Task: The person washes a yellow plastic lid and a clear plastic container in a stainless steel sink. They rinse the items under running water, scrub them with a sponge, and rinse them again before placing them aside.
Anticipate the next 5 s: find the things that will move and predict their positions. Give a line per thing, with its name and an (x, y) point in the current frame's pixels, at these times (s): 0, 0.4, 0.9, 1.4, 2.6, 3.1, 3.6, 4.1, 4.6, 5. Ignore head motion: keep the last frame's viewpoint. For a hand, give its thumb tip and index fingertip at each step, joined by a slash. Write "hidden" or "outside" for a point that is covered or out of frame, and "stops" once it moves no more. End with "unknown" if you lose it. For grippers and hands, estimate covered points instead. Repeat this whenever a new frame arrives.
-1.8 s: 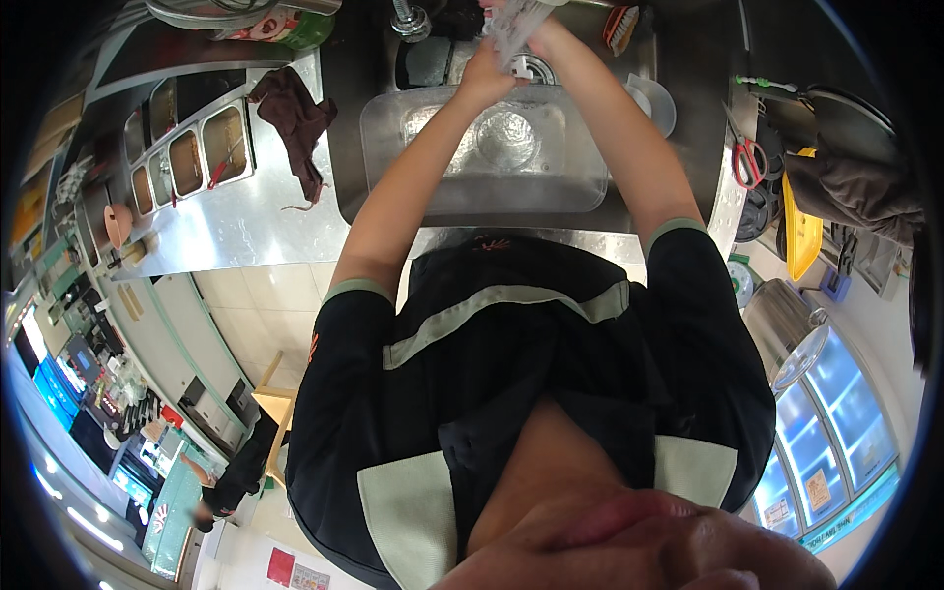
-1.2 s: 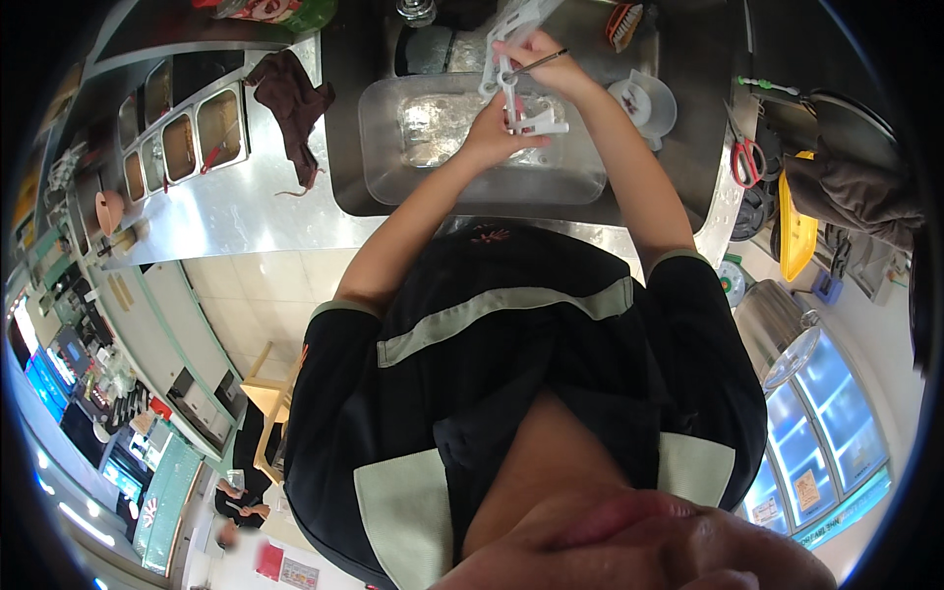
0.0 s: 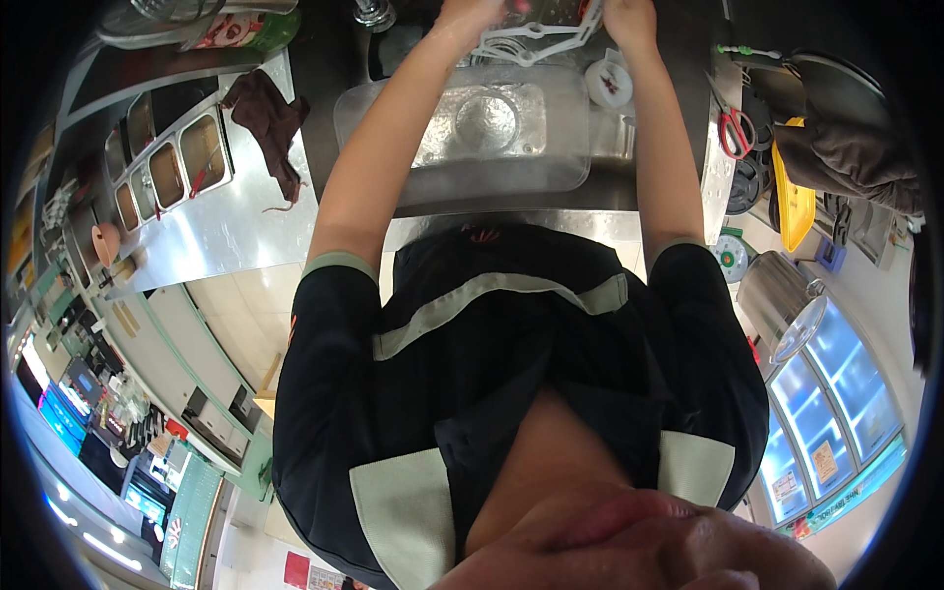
clear plastic lid with white frame: (538, 29) (458, 39) (488, 58) (503, 87) (799, 164) (801, 206) stops
large clear plastic container: (465, 130) (465, 130) (465, 130) (464, 122) (442, 129) (457, 134) (457, 148) (414, 144) (493, 77) (509, 88)
left hand: outside (470, 78)/(457, 103) (487, 113)/(462, 96) (415, 119)/(403, 117) (408, 194)/(404, 193) (352, 162)/(318, 168) (382, 156)/(376, 160) (360, 142)/(332, 133) (378, 123)/(390, 123) (411, 138)/(389, 139)
right hand: outside (476, 1)/(447, 16) (535, 0)/(509, 25) (535, 123)/(560, 133) (809, 148)/(813, 161) (673, 190)/(682, 189) (408, 221)/(408, 190) (514, 132)/(512, 143) (610, 50)/(615, 70) (633, 67)/(633, 85)

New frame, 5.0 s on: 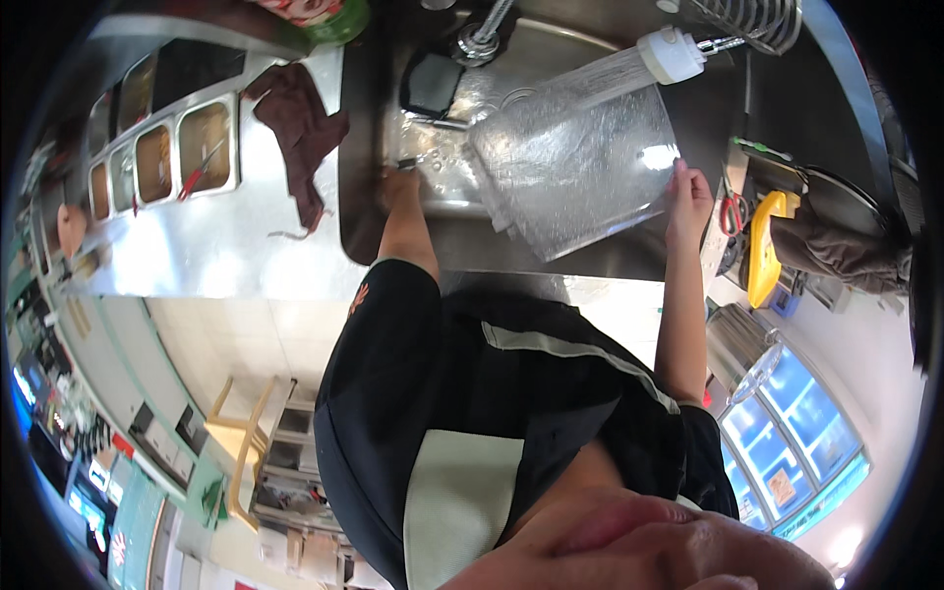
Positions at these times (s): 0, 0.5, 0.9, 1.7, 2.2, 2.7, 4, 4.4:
large clear plastic container: (575, 159) (573, 161) (553, 184) (552, 195) (545, 207) stops
shiny metal bracket: (409, 162) (420, 183) (436, 132) (562, 44) (551, 84) (558, 98) (541, 108) (528, 113)
left hand: (418, 173)/(393, 170) (417, 195)/(413, 193) (448, 120)/(445, 124) (559, 46)/(581, 51) (556, 93)/(569, 97) (573, 107)/(577, 111) (551, 106)/(544, 89) (552, 92)/(548, 83)
right hand: (681, 161)/(676, 176) (655, 160)/(669, 195) (632, 201)/(631, 218) (604, 244)/(617, 250) (626, 113)/(624, 100) (558, 77)/(572, 80) (575, 87)/(568, 81) (660, 90)/(655, 83)

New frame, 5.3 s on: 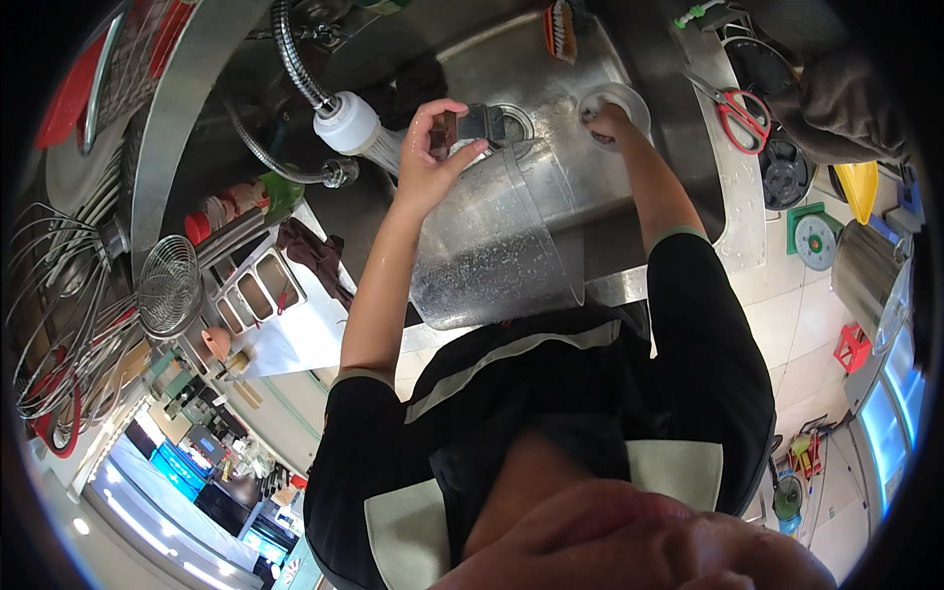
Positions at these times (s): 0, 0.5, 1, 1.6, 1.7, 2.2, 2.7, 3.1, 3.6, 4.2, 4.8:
shiny metal bracket: (475, 128) (509, 123) (547, 80) (576, 97) (573, 101) (565, 95) (569, 96) (584, 83) (595, 102) (610, 88) (581, 80)
dark red scouring pad: (600, 133) (602, 132) (608, 108) (590, 78) (588, 80) (598, 87) (616, 96) (611, 92) (611, 96) (609, 93) (608, 104)
left hand: (485, 150)/(466, 111) (513, 136)/(503, 105) (552, 84)/(549, 91) (582, 104)/(579, 111) (580, 106)/(581, 117) (564, 89)/(571, 103) (565, 103)/(569, 113) (574, 104)/(569, 115) (602, 100)/(570, 92) (625, 111)/(598, 78) (589, 69)/(571, 62)
right hand: (588, 127)/(599, 125) (589, 116)/(600, 121) (619, 75)/(599, 85) (575, 76)/(583, 75) (574, 80)/(584, 81) (588, 88)/(599, 78) (624, 78)/(613, 86) (583, 85)/(580, 90) (584, 93)/(584, 97) (577, 94)/(584, 85) (620, 83)/(595, 77)

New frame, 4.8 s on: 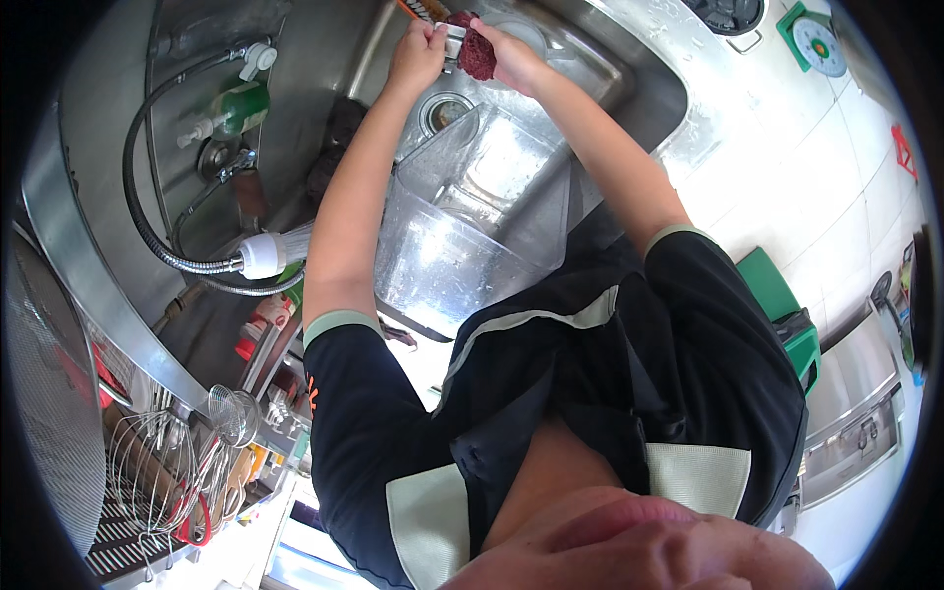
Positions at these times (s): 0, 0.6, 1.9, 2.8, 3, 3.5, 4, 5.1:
shiny metal bracket: (451, 41) (442, 30) (385, 124) (332, 224) (325, 230) (334, 212) (330, 174) (339, 225)
dark red scouring pad: (475, 52) (458, 52) (418, 89) (454, 129) stops
white faucet spray head on flexible hose: (263, 257) (263, 257) (263, 257) (263, 257) (263, 257) (259, 250) (224, 229) (262, 238)
left hand: (448, 28)/(432, 33) (432, 13)/(436, 22) (361, 88)/(364, 102) (310, 217)/(317, 224) (305, 228)/(310, 226) (303, 205)/(316, 217) (291, 171)/(296, 171) (316, 241)/(302, 233)
right hand: (477, 20)/(457, 31) (444, 49)/(451, 42) (417, 61)/(419, 58) (306, 203)/(310, 203) (296, 198)/(305, 206) (262, 229)/(253, 196) (238, 224)/(201, 185) (333, 207)/(320, 193)

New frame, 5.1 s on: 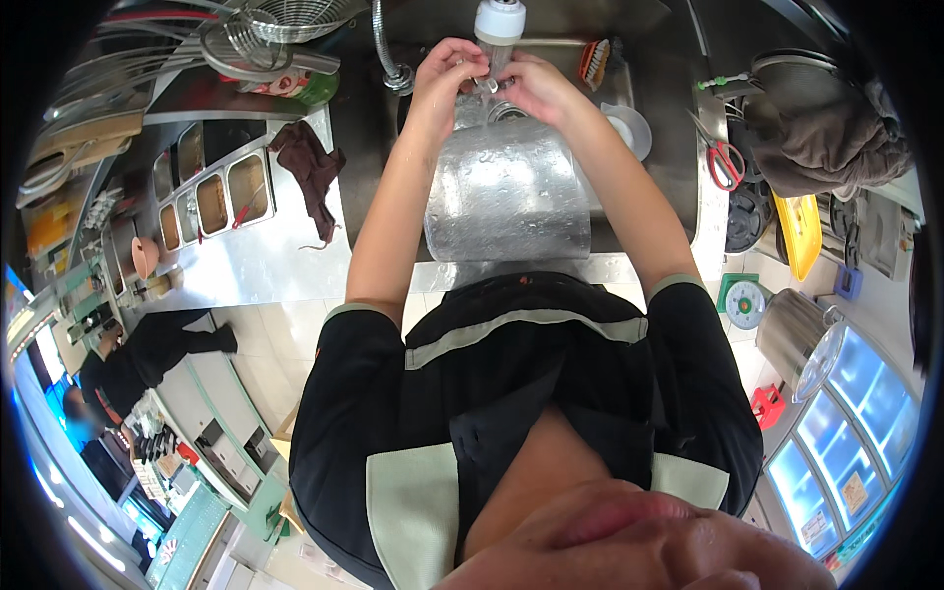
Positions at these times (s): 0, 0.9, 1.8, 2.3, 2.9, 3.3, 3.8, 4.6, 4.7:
shiny metal bracket: (485, 81) (468, 73) (496, 69) (493, 56) (515, 49) (453, 52) (463, 63) (463, 55) (461, 44)
left hand: (479, 66)/(475, 50) (473, 71)/(458, 60) (462, 52)/(477, 62) (474, 40)/(487, 38) (509, 25)/(522, 27) (456, 29)/(459, 25) (414, 42)/(472, 42) (448, 34)/(476, 33) (440, 24)/(462, 23)
right hand: (497, 69)/(483, 53) (510, 50)/(472, 59) (524, 44)/(526, 70) (521, 42)/(510, 36) (528, 83)/(517, 60) (513, 48)/(500, 47) (524, 37)/(517, 45) (544, 55)/(538, 64) (534, 57)/(527, 65)

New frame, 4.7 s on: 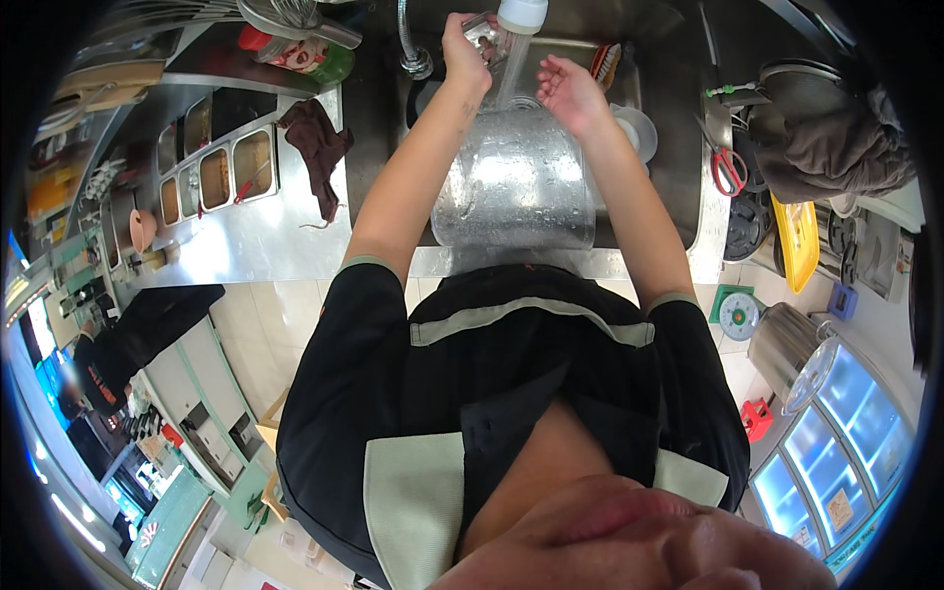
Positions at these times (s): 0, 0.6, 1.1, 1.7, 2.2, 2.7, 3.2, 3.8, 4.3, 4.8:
shiny metal bracket: (484, 38) (476, 49) (529, 54) (632, 92) (765, 254) (812, 236) (797, 217) hidden hidden hidden
small metal tube piece: hidden hidden (434, 150) (461, 150) (431, 130) (381, 101) (407, 118) (540, 59) (529, 70) (520, 77)
left hand: (465, 17)/(486, 18) (448, 31)/(463, 33) (406, 140)/(409, 149) (459, 157)/(457, 144) (386, 193)/(390, 183) (414, 133)/(396, 127) (422, 119)/(387, 118) (557, 43)/(552, 68) (527, 69)/(518, 58) (528, 77)/(513, 75)
right hand: (553, 57)/(545, 65) (496, 32)/(471, 53) (531, 65)/(522, 48) (645, 104)/(651, 110) (772, 257)/(767, 256) (809, 230)/(807, 230) (790, 222)/(787, 223) (543, 77)/(545, 42) (534, 84)/(534, 68) (522, 93)/(527, 76)

